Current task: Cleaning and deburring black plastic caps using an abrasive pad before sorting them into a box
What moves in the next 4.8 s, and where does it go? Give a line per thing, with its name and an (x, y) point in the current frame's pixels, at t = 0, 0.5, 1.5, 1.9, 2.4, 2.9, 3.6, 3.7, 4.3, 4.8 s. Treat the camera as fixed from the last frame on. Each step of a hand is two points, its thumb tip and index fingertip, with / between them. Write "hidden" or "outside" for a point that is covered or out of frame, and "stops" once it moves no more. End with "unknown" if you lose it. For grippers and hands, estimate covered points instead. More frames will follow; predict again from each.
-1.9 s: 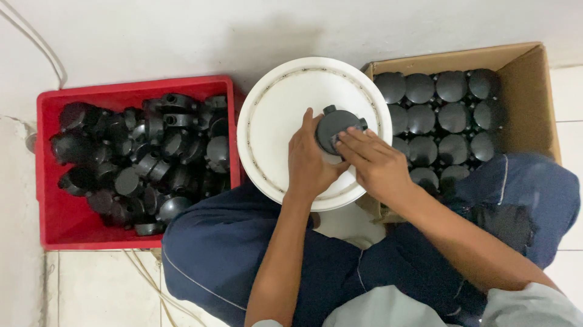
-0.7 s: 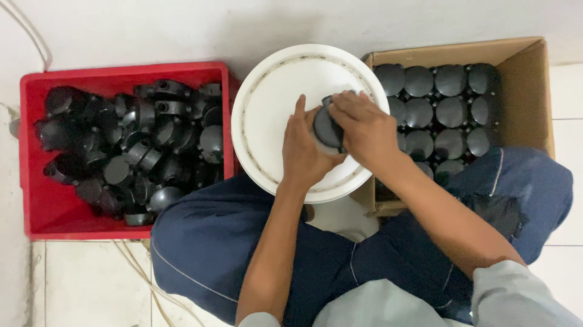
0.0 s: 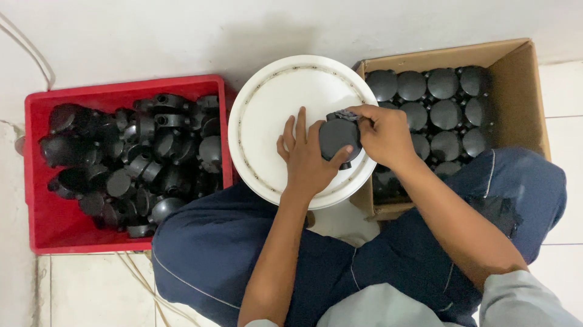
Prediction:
black round plastic cap: (339, 139) (339, 142) (337, 136) (326, 121) (308, 118) (328, 129) (305, 122) (304, 123) (342, 134) (332, 130)
small gray abrasive pad: (344, 116) (350, 123) (349, 141) (364, 118) (338, 155) (364, 130) (331, 145) (331, 157) (358, 119) (334, 115)
left hand: (352, 150)/(323, 123) (350, 150)/(328, 123) (346, 154)/(334, 123) (323, 124)/(303, 105) (305, 124)/(281, 110) (323, 132)/(307, 108) (302, 128)/(283, 123) (302, 130)/(283, 122) (337, 144)/(338, 123) (343, 151)/(314, 111)
right hand: (364, 119)/(347, 110) (366, 124)/(350, 116) (364, 137)/(348, 147) (381, 121)/(367, 107) (352, 152)/(339, 140) (378, 126)/(364, 122) (339, 147)/(335, 134) (337, 154)/(332, 147) (373, 120)/(356, 119) (345, 122)/(333, 117)

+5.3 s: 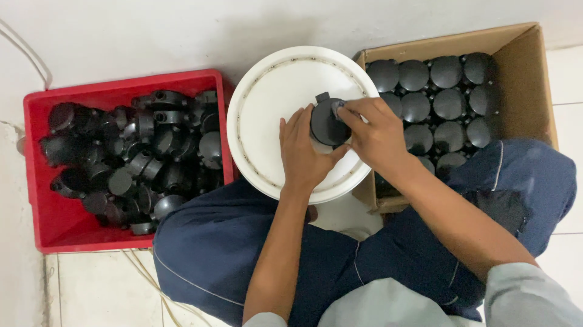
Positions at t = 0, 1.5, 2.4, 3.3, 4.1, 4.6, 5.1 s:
black round plastic cap: (330, 123) (430, 154) (402, 168) (406, 170) (399, 167) (401, 166) (387, 178)
small gray abrasive pad: (339, 110) (346, 135) stops
left hand: (345, 148)/(311, 105) (409, 156)/(394, 147) (405, 179)/(396, 170) (412, 184)/(386, 168) (406, 184)/(382, 169) (405, 185)/(384, 168) (278, 196)/(277, 198)
right hand: (352, 117)/(337, 113) (445, 164)/(444, 135) (414, 184)/(418, 168) (412, 179)/(418, 179) (412, 171)/(412, 169) (418, 166)/(420, 162) (425, 102)/(421, 100)

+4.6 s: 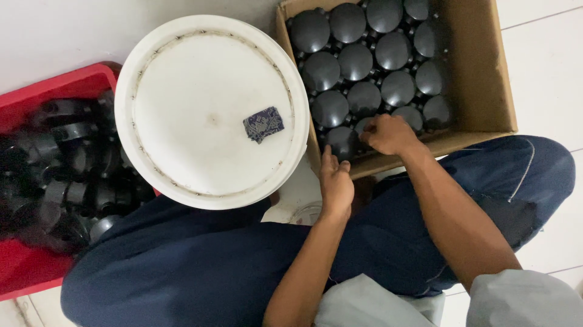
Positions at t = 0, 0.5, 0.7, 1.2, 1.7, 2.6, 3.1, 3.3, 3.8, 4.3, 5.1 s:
black round plastic cap: (342, 142) (324, 161) stops
small gray abrasive pad: (263, 124) (263, 124) (263, 124) (263, 124) hidden hidden (253, 133) (269, 106) (205, 114) (206, 118) (246, 130)
black round plastic cap: (106, 227) (106, 227) (106, 227) (106, 227) (100, 233) (83, 133) (210, 134) (217, 133) (218, 138) (218, 139) (224, 136)
left hand: (346, 163)/(325, 146) (118, 268)/(126, 266) outside (36, 268)/(33, 263) (62, 246)/(79, 249) (87, 180)/outside (219, 167)/(177, 116) (228, 164)/(186, 114) (236, 165)/(161, 120) (233, 163)/(152, 123) (239, 163)/(154, 123)
right hand: (362, 136)/(367, 128) (337, 74)/(333, 71) (229, 101)/(223, 99) (28, 186)/(37, 181) (91, 222)/(103, 222) (93, 142)/(137, 158) (263, 145)/(249, 140) (277, 119)/(265, 110) (208, 139)/(194, 137) (209, 142)/(193, 138) (253, 150)/(237, 143)

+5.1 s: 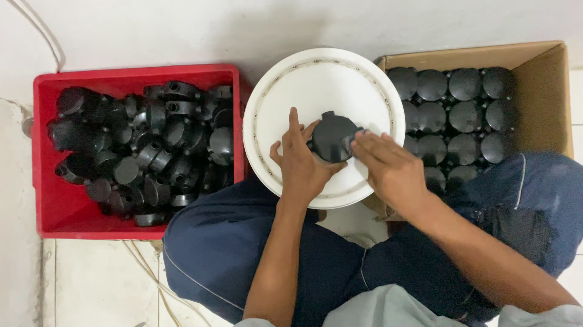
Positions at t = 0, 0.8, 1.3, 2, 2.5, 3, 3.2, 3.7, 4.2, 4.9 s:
small gray abrasive pad: (353, 139) hidden hidden (341, 154) (345, 116) (348, 115) (354, 120) (371, 129) (365, 121) (367, 142)
left hand: (343, 163)/(293, 111) (342, 162)/(293, 111) (335, 162)/(290, 112) (335, 158)/(302, 109) (347, 166)/(330, 116) (346, 164)/(327, 115) (346, 165)/(327, 115) (351, 160)/(323, 115) (353, 150)/(321, 125) (354, 148)/(319, 129)
right hand: (365, 155)/(352, 145) (333, 137)/(322, 133) (326, 136)/(315, 132) (349, 169)/(336, 165) (361, 117)/(348, 109) (365, 121)/(350, 115) (370, 131)/(358, 121) (387, 136)/(378, 125) (378, 134)/(370, 121) (375, 154)/(368, 144)

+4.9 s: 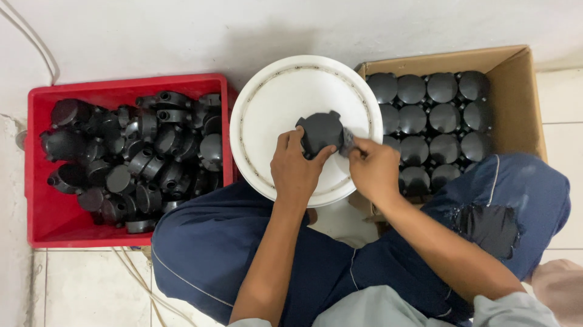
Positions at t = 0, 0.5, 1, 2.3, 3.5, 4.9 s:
small gray abrasive pad: (348, 143) (338, 153) (334, 161) (342, 126) (349, 146) (345, 156)
left hand: (334, 147)/(301, 130) (329, 145)/(299, 133) (329, 147)/(300, 121) (333, 168)/(327, 145) (330, 159)/(332, 131) (330, 163)/(329, 139)
right hand: (355, 154)/(348, 144) (344, 161)/(339, 153) (346, 164)/(334, 154) (351, 131)/(340, 124) (364, 151)/(351, 143) (352, 159)/(343, 150)

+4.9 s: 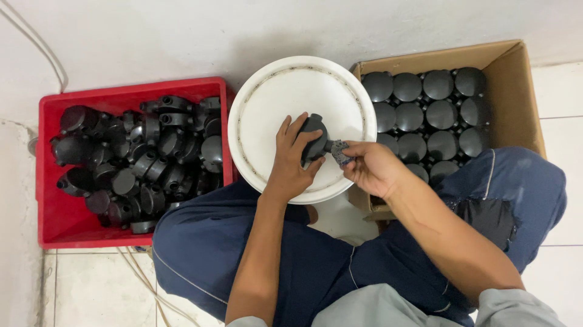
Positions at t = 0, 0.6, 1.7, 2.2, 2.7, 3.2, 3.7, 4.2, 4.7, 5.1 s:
small gray abrasive pad: (341, 152) (362, 133) (341, 128) (355, 117) (333, 132) (332, 140) (352, 116) (329, 134) (324, 130) (308, 144)
black round plastic cap: (312, 138) (305, 133) (309, 132) (311, 125) (307, 124) (310, 122) (327, 126) (328, 140) (317, 127) (316, 127)
left hand: (325, 157)/(322, 134) (311, 160)/(318, 139) (322, 158)/(313, 116) (324, 152)/(308, 111) (323, 148)/(301, 107) (321, 142)/(301, 107) (310, 127)/(317, 109) (327, 141)/(307, 111) (322, 153)/(296, 111) (318, 155)/(292, 111)
right hand: (347, 154)/(339, 146) (368, 131)/(357, 126) (341, 137)/(330, 135) (365, 120)/(352, 108) (342, 136)/(324, 125) (344, 141)/(326, 134) (358, 121)/(348, 117) (345, 141)/(331, 128) (342, 132)/(328, 125) (320, 142)/(309, 142)

